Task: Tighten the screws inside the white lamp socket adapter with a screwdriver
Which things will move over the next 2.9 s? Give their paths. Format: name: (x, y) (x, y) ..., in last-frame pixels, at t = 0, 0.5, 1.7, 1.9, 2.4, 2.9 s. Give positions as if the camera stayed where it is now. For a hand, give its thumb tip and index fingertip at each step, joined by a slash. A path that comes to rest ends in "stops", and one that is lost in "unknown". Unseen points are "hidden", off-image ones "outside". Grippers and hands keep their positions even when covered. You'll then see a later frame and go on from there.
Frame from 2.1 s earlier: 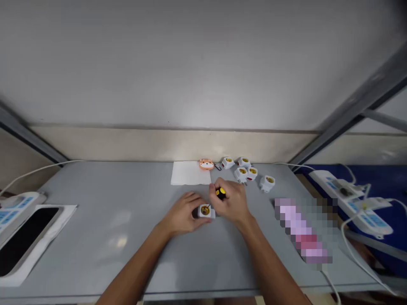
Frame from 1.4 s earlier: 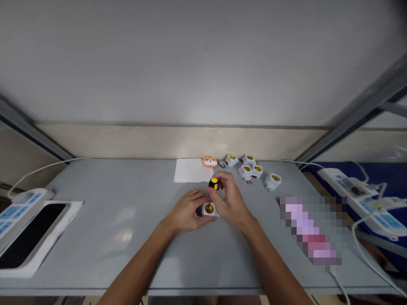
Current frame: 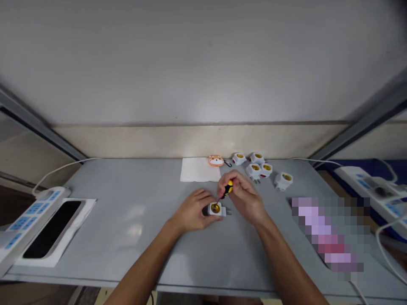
right hand: (233, 178)/(226, 186) (229, 176)/(225, 179) (239, 171)/(229, 178) (233, 176)/(234, 179) stops

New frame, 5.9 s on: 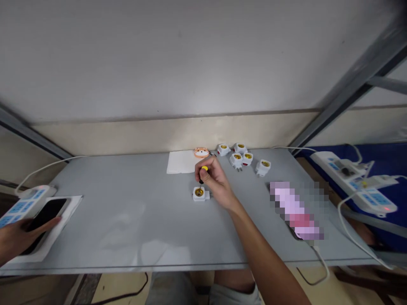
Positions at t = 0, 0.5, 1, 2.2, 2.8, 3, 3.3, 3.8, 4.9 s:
black and yellow screwdriver: (203, 175) (206, 172) (203, 172) (200, 175) (201, 177) (201, 175) (198, 176) (197, 177) (225, 164)
right hand: (200, 168)/(201, 170) (207, 163)/(206, 165) (210, 160)/(199, 167) (208, 162)/(199, 173) (208, 165)/(199, 176) (203, 168)/(201, 172) (203, 167)/(194, 178) (202, 166)/(192, 178) (237, 149)/(231, 157)

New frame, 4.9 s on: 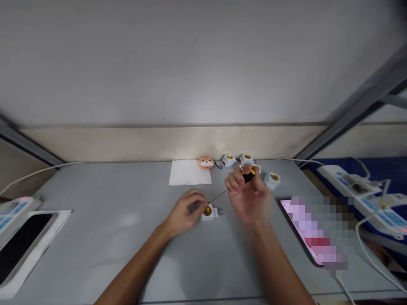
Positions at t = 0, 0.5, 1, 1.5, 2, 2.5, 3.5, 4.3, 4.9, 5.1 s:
black and yellow screwdriver: (240, 181) (230, 187) (225, 190) (219, 196) (215, 196) (211, 203) (211, 195) stops
left hand: (205, 202)/(206, 206) (180, 175)/(183, 174) (208, 218)/(212, 206) (209, 218)/(208, 211) (210, 220)/(211, 209) (210, 230)/(207, 207) (209, 223)/(208, 209) (207, 222)/(209, 216) stops
right hand: (253, 165)/(248, 175) (236, 170)/(230, 183) (230, 175)/(224, 191) (224, 181)/(215, 197) (220, 184)/(212, 197) (214, 196)/(211, 200) (218, 182)/(205, 192) (217, 187)/(213, 192) (216, 184)/(209, 192) (221, 180)/(209, 188)

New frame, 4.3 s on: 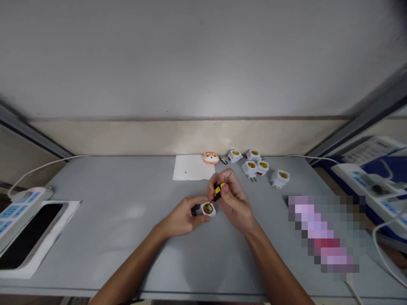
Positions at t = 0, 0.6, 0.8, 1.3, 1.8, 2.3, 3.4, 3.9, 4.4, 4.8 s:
black and yellow screwdriver: (218, 192) (215, 192) (217, 190) (215, 190) (215, 194) (216, 191) (219, 190) (220, 191) (228, 191) (231, 189)
white lamp socket adapter: (207, 209) (207, 209) (207, 210) (209, 211) (209, 212) (209, 213) (210, 213) (213, 213) (218, 209) (221, 204)
left hand: (210, 218)/(212, 212) (210, 218)/(212, 211) (210, 217)/(213, 209) (213, 220)/(214, 212) (213, 221)/(213, 214) (212, 220)/(215, 212) (213, 220)/(217, 210) (213, 218)/(218, 204) (216, 211)/(222, 201) (220, 207)/(224, 196)
right hand: (222, 183)/(218, 188) (221, 181)/(213, 189) (227, 176)/(214, 184) (223, 180)/(209, 185) (224, 180)/(211, 188) (225, 178)/(213, 187) (224, 178)/(218, 183) (223, 181)/(216, 184) (235, 176)/(222, 182) (238, 172)/(225, 182)

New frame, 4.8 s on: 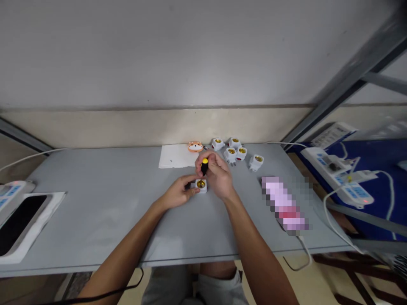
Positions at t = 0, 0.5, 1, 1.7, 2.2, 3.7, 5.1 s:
black and yellow screwdriver: (204, 168) (207, 163) (205, 164) (209, 163) (206, 171) (185, 181) (186, 179)
left hand: (201, 189)/(205, 179) (201, 188)/(205, 179) (201, 188)/(205, 179) (200, 188)/(205, 179) (198, 186)/(202, 172) (178, 177)/(188, 174) (179, 176)/(187, 173)
right hand: (209, 152)/(200, 163) (214, 149)/(208, 155) (210, 152)/(206, 157) (219, 146)/(206, 157) (211, 159)/(204, 175) (297, 214)/(295, 208) (281, 200)/(279, 189)

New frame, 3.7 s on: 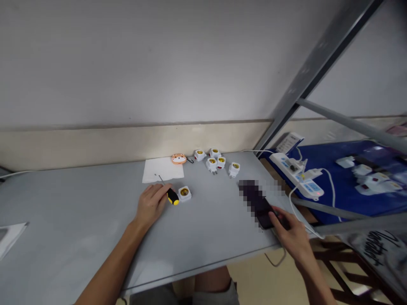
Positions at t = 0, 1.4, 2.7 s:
right hand: (272, 213)/(271, 208) (258, 202)/(256, 193) (259, 224)/(265, 209)

